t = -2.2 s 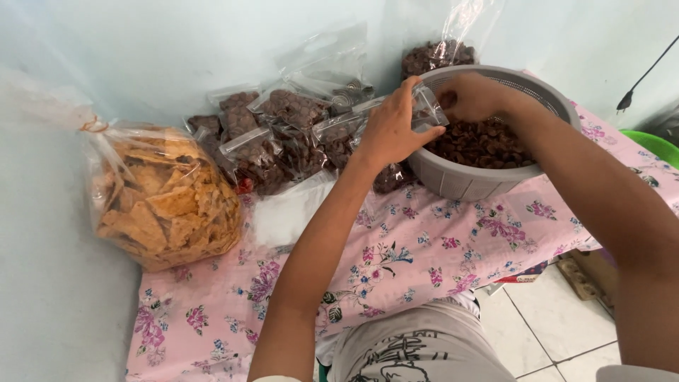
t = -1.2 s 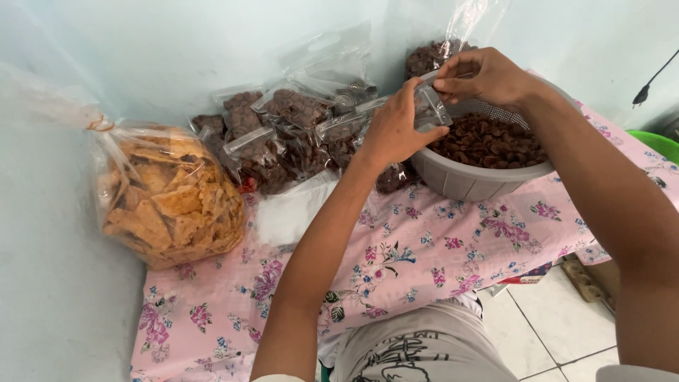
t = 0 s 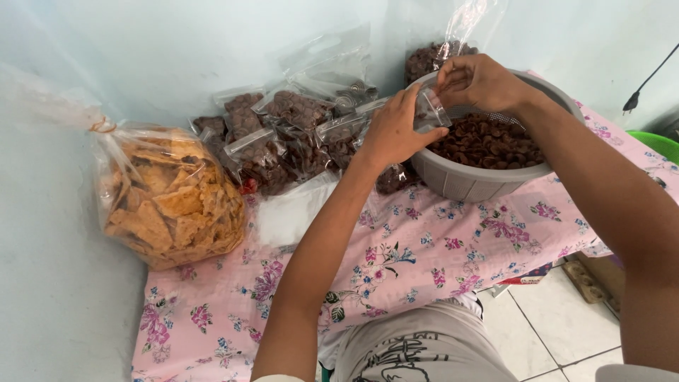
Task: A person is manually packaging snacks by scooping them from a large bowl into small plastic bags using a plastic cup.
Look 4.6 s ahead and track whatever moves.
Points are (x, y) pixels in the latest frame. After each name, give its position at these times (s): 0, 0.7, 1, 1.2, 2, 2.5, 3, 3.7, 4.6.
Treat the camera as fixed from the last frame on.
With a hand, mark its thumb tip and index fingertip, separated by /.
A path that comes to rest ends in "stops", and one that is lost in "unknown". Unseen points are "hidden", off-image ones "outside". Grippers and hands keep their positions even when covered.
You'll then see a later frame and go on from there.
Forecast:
right hand: (437, 102)/(437, 91) (445, 145)/(448, 140) (442, 150)/(443, 143) (446, 146)/(444, 141) (445, 146)/(435, 137) (460, 135)/(482, 131) (450, 123)/(467, 119) (445, 122)/(454, 121) (458, 127)/(462, 125)

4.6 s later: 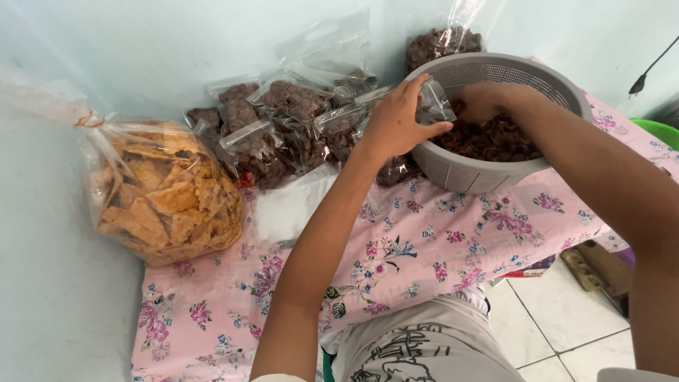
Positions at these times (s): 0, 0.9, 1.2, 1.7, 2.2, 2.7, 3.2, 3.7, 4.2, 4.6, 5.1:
left hand: (452, 126)/(426, 75) (454, 127)/(428, 73) (454, 126)/(428, 74) (453, 126)/(428, 74) (452, 125)/(427, 75) (454, 125)/(428, 75) (454, 125)/(428, 74) (452, 124)/(427, 73) (453, 126)/(427, 75) (454, 142)/(447, 80) (461, 144)/(440, 80)
right hand: (459, 117)/(463, 115) (450, 116)/(447, 111) (453, 125)/(446, 114) (450, 119)/(444, 109) (460, 122)/(461, 118) (453, 125)/(461, 120) (457, 118)/(460, 120) (456, 98)/(444, 100) (456, 123)/(455, 127) (452, 124)/(448, 122) (444, 126)/(435, 119)

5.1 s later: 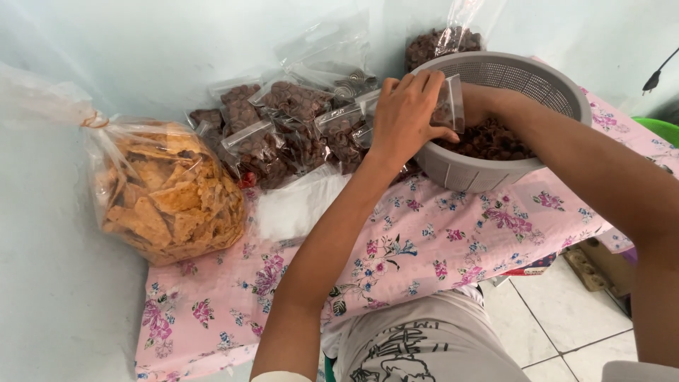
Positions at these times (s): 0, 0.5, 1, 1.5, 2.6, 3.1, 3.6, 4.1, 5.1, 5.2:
small clear zip bag: (437, 104) (414, 81) (415, 89) (417, 100) stops
left hand: (461, 142)/(439, 78) (446, 103)/(407, 74) (447, 110)/(422, 87) (447, 122)/(418, 67) (441, 125)/(413, 85) stops
right hand: (444, 124)/(435, 118) (440, 110)/(444, 114) (433, 114)/(439, 117) (443, 113)/(442, 111) (438, 82)/(426, 82) (440, 113)/(443, 101) (439, 127)/(442, 122) (444, 127)/(447, 120) (444, 111)/(442, 104) (442, 106)/(442, 102)

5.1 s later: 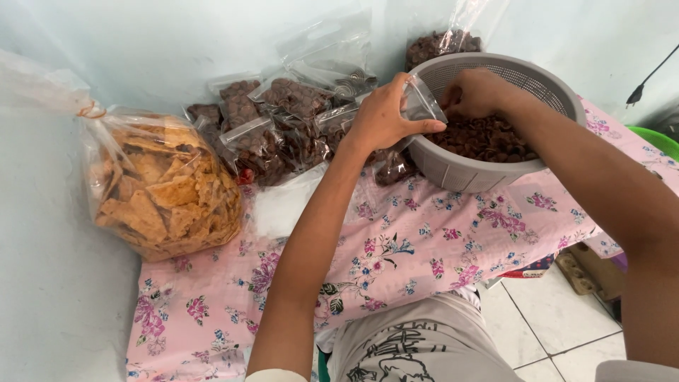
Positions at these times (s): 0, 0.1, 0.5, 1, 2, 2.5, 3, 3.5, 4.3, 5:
left hand: (442, 129)/(412, 80) (444, 128)/(415, 82) (443, 128)/(415, 88) (443, 128)/(414, 82) (440, 128)/(413, 80) (441, 128)/(413, 86) (441, 128)/(414, 88) (441, 127)/(417, 91) (441, 128)/(414, 97) (443, 128)/(411, 82)
right hand: (445, 114)/(443, 107) (443, 109)/(443, 105) (447, 72)/(436, 72) (430, 75)/(432, 81) (437, 101)/(440, 103) (434, 79)/(432, 83) (436, 87)/(423, 94) (432, 93)/(421, 89) (437, 80)/(430, 86) (433, 137)/(434, 126)

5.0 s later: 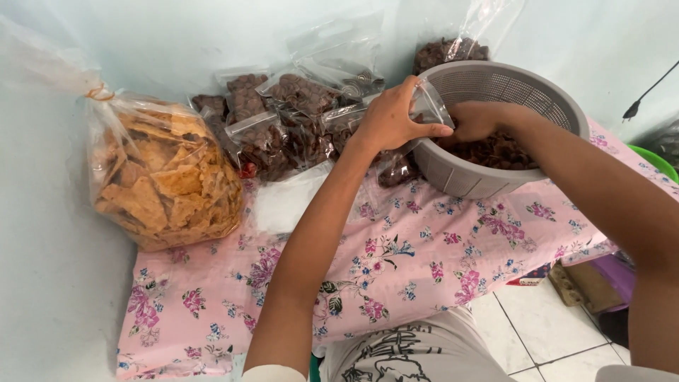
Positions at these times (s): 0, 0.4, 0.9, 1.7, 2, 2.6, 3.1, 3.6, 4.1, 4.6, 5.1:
right hand: (439, 144)/(439, 133) (450, 131)/(455, 128) (441, 117)/(439, 114) (448, 80)/(437, 82) (443, 79)/(441, 83) (442, 88)/(439, 85) (442, 75)/(429, 102) (452, 60)/(436, 92) (439, 144)/(439, 130) (434, 137)/(454, 131) (448, 129)/(452, 126)

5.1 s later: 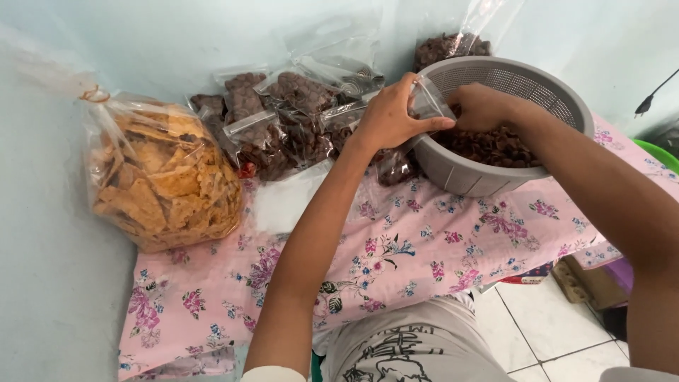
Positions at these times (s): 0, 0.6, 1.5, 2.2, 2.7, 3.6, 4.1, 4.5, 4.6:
right hand: (449, 126)/(453, 123) (446, 130)/(457, 126) (442, 79)/(442, 73) (451, 56)/(446, 68) (438, 144)/(454, 135) (446, 103)/(443, 102) (441, 132)/(444, 126) (434, 136)/(455, 132) (438, 135)/(459, 132)

